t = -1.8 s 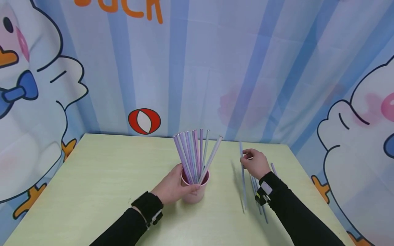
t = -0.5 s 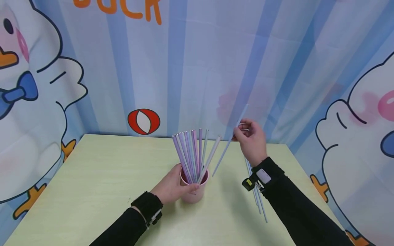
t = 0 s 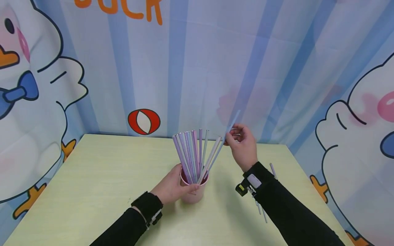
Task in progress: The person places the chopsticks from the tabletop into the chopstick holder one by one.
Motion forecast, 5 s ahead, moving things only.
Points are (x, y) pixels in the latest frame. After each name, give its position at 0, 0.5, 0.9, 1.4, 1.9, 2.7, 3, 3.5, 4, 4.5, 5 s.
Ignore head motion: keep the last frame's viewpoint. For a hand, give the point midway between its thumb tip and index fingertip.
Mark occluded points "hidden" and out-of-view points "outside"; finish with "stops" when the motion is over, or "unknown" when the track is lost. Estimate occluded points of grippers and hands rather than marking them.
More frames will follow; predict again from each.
light blue chopstick: (223, 143) (218, 150) (214, 157) (213, 161) stops
pale green chopstick: (252, 185) (252, 185) (252, 185) (252, 185) (252, 185) (252, 185) (252, 185) (252, 186) (247, 184) (244, 179) (243, 175)
right hand: (226, 130) (220, 139) (217, 145) (216, 149) (226, 158) (245, 167) (244, 167) (243, 168) (239, 172) (238, 169) (239, 158)

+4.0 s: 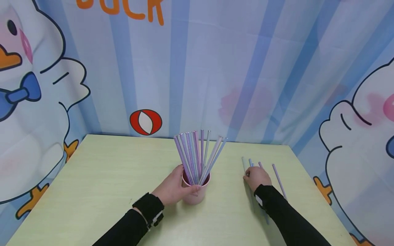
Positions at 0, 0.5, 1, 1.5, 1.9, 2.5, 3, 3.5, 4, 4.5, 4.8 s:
pale green chopstick: (249, 185) (246, 180) (245, 176) (244, 147) (238, 146) (228, 143) (222, 149) (217, 158) (214, 163) stops
right hand: (241, 172) (240, 170) (241, 159) (240, 142) (238, 134) (229, 133) (224, 141) (219, 149) (223, 154) (242, 164) (248, 169)

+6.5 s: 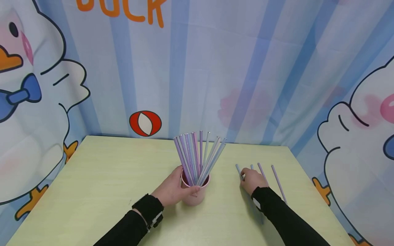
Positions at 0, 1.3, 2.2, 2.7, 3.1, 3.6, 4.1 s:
light blue chopstick: (247, 187) (239, 160) (232, 147) (224, 154) (217, 160) (214, 164) (214, 164)
right hand: (238, 174) (241, 141) (236, 136) (227, 143) (222, 149) (222, 154) (240, 164)

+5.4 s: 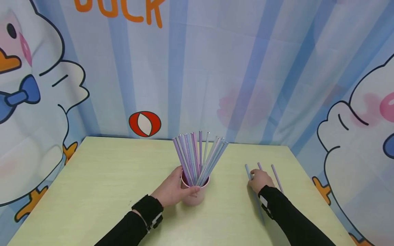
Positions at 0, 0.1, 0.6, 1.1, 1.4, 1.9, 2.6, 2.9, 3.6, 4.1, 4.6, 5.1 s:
light blue chopstick: (254, 191) (254, 191) (250, 186) (243, 176) (238, 162) (237, 148) (227, 152) (223, 156) (216, 165) stops
purple chopstick: (260, 166) (260, 166) (260, 166) (260, 166) (260, 166) (260, 166) (260, 166) (260, 166) (260, 166) (260, 166) (265, 178) (268, 185)
right hand: (247, 173) (246, 174) (242, 169) (241, 153) (240, 145) (241, 136) (232, 142) (227, 146) (223, 154) (234, 158) (250, 161) (257, 168)

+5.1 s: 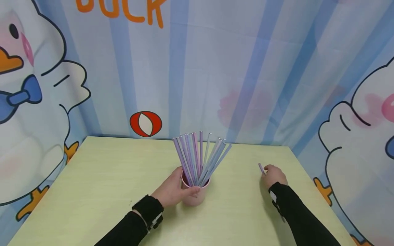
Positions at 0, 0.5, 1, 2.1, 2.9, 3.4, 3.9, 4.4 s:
purple chopstick: (268, 186) (268, 186) (267, 186) (244, 175) (237, 152) (234, 150) (228, 155) (222, 161)
right hand: (258, 169) (259, 170) (257, 171) (242, 153) (242, 137) (239, 137) (233, 143) (226, 151)

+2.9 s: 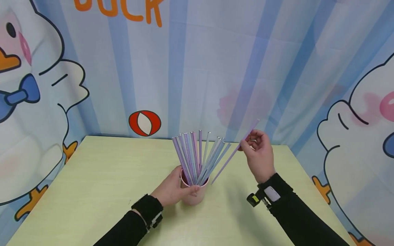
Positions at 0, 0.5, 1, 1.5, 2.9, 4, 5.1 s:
purple chopstick: (236, 151) (233, 149) (227, 154) (222, 160) (213, 174) stops
purple chopstick: (274, 169) (274, 169) (274, 169) (274, 169) hidden (281, 187) (277, 185)
right hand: (241, 136) (238, 136) (232, 142) (225, 150) (254, 157) (272, 171) (266, 165)

